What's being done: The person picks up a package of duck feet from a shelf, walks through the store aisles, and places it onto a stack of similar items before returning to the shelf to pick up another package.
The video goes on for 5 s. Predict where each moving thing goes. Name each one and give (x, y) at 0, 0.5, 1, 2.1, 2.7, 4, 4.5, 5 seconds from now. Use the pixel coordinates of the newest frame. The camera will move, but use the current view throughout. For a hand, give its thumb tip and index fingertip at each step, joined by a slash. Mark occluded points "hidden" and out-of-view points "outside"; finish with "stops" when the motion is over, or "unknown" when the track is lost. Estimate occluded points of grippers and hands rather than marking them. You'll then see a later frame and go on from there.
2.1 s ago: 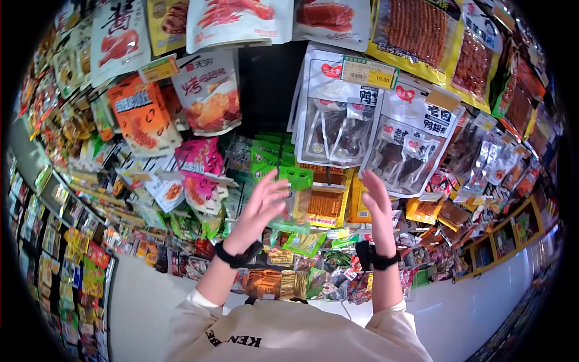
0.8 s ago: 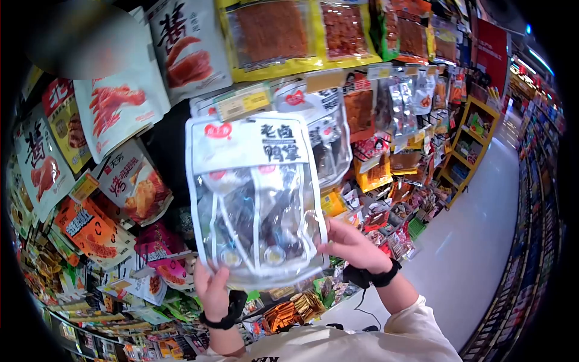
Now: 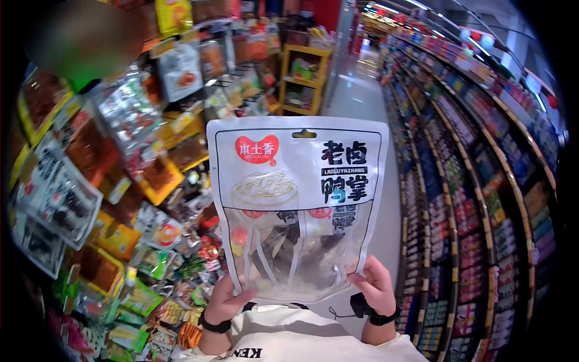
white and clear duck feet package: (297, 212) (380, 148) (384, 112) (397, 82) (383, 68) (384, 56) stops
left hand: (255, 289)/(251, 278) (335, 199)/(337, 186) (355, 139)/(355, 136) (384, 93)/(382, 96) (374, 77)/(375, 79) (379, 64)/(378, 64) stops
right hand: (350, 276)/(348, 269) (400, 213)/(399, 205) (391, 153)/(397, 147) (402, 105)/(404, 105) (391, 87)/(390, 87) (388, 68)/(388, 70) (385, 64)/(385, 66) (388, 61)/(389, 63)

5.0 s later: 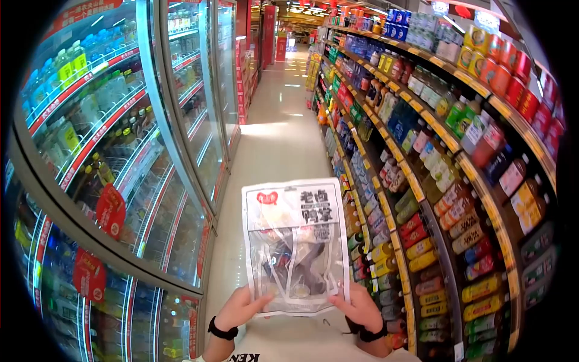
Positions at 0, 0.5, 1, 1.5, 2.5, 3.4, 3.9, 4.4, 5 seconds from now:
white and clear duck feet package: (296, 246) (283, 177) (272, 148) (288, 110) (274, 94) (282, 79) (279, 69) (266, 70) (268, 61)
left hand: (270, 295)/(271, 283) (254, 184)/(256, 179) (251, 142)/(250, 144) (276, 99)/(274, 101) (264, 78)/(259, 71) (277, 67)/(271, 62) (272, 59)/(269, 54) (263, 60)/(261, 58) (266, 52)/(264, 50)
right hand: (331, 298)/(336, 298) (296, 191)/(301, 193) (281, 137)/(287, 142) (301, 98)/(305, 102) (278, 78)/(280, 80) (286, 64)/(287, 65) (281, 59)/(282, 60) (273, 58)/(274, 59) (277, 51)/(277, 51)

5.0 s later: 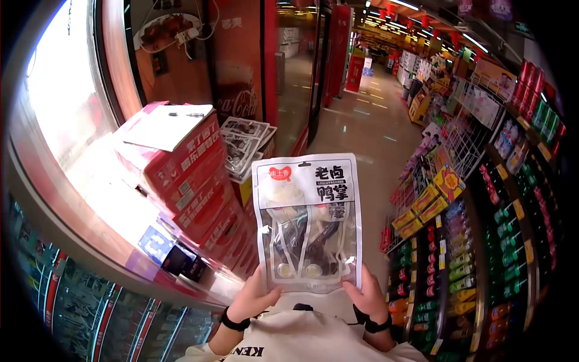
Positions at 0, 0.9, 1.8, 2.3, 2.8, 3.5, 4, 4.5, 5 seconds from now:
white and clear duck feet package: (308, 222) (299, 153) (242, 159) (242, 154) (233, 143) (233, 143) hidden hidden hidden
left hand: (279, 288)/(276, 257) (275, 162)/(276, 144) (252, 145)/(239, 147) (255, 150)/(236, 155) (283, 216)/(264, 228) (336, 339)/(324, 352) outside unknown
right hand: (344, 281)/(348, 265) (322, 153)/(323, 143) (268, 123)/(262, 122) (264, 120)/(259, 116) (263, 168)/(253, 168) (276, 316)/(269, 323) outside unknown

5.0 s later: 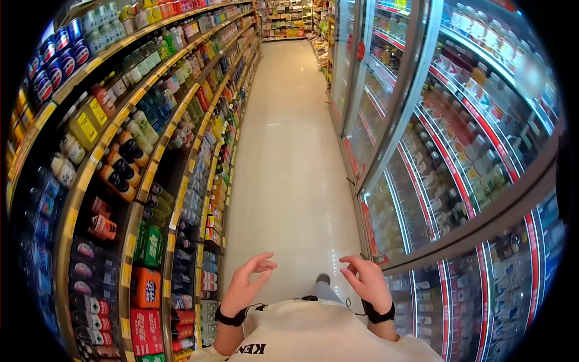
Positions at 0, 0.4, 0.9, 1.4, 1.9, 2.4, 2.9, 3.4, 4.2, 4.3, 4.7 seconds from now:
left hand: (269, 272)/(271, 253) (295, 171)/(294, 159) (299, 123)/(298, 118) (276, 80)/(276, 77) (285, 67)/(285, 65) (298, 52)/(298, 50) (288, 42)/(288, 42) (285, 37)/(286, 37) (292, 31)/(292, 31) (290, 30)/(290, 30) (282, 26)/(281, 26)
right hand: (343, 268)/(344, 260) (354, 162)/(354, 157) (351, 118)/(350, 116) (316, 77)/(316, 75) (310, 64)/(310, 64) (318, 49)/(318, 49) (308, 41)/(309, 41) (303, 38)/(304, 39) (305, 31)/(305, 31) (303, 30)/(303, 30) (293, 24)/(293, 25)

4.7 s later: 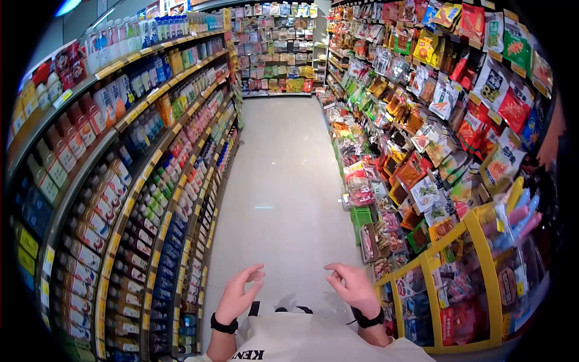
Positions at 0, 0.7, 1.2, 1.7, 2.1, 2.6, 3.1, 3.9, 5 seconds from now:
left hand: (262, 281)/(261, 266) (281, 168)/(279, 159) (294, 138)/(292, 134) (279, 106)/(280, 103) (286, 97)/(286, 96) (301, 82)/(301, 80) (305, 71)/(306, 69) (333, 66)/(335, 66) (372, 61)/(376, 64)
right hand: (329, 275)/(329, 268) (325, 164)/(324, 160) (327, 141)/(326, 139) (309, 100)/(311, 97) (311, 96)/(312, 95) (322, 80)/(322, 80) (327, 73)/(328, 73) (349, 69)/(351, 69) (380, 65)/(383, 69)

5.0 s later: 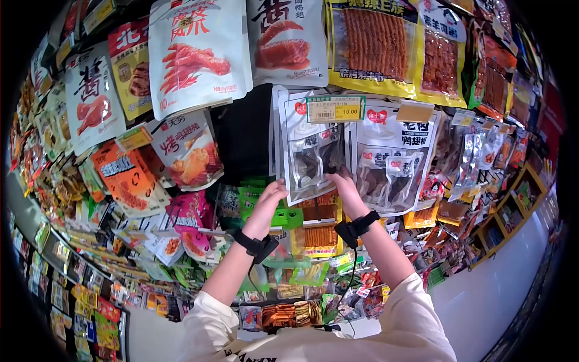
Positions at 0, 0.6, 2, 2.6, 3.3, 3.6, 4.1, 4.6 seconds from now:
white and clear duck feet package: (312, 147) (307, 164) (525, 311) hidden hidden hidden hidden hidden
left hand: (285, 188)/(285, 178) (273, 208)/(281, 206) (502, 317)/(499, 322) (531, 291)/(528, 292) unknown
right hand: (328, 173)/(327, 172) (337, 214)/(336, 214) unknown

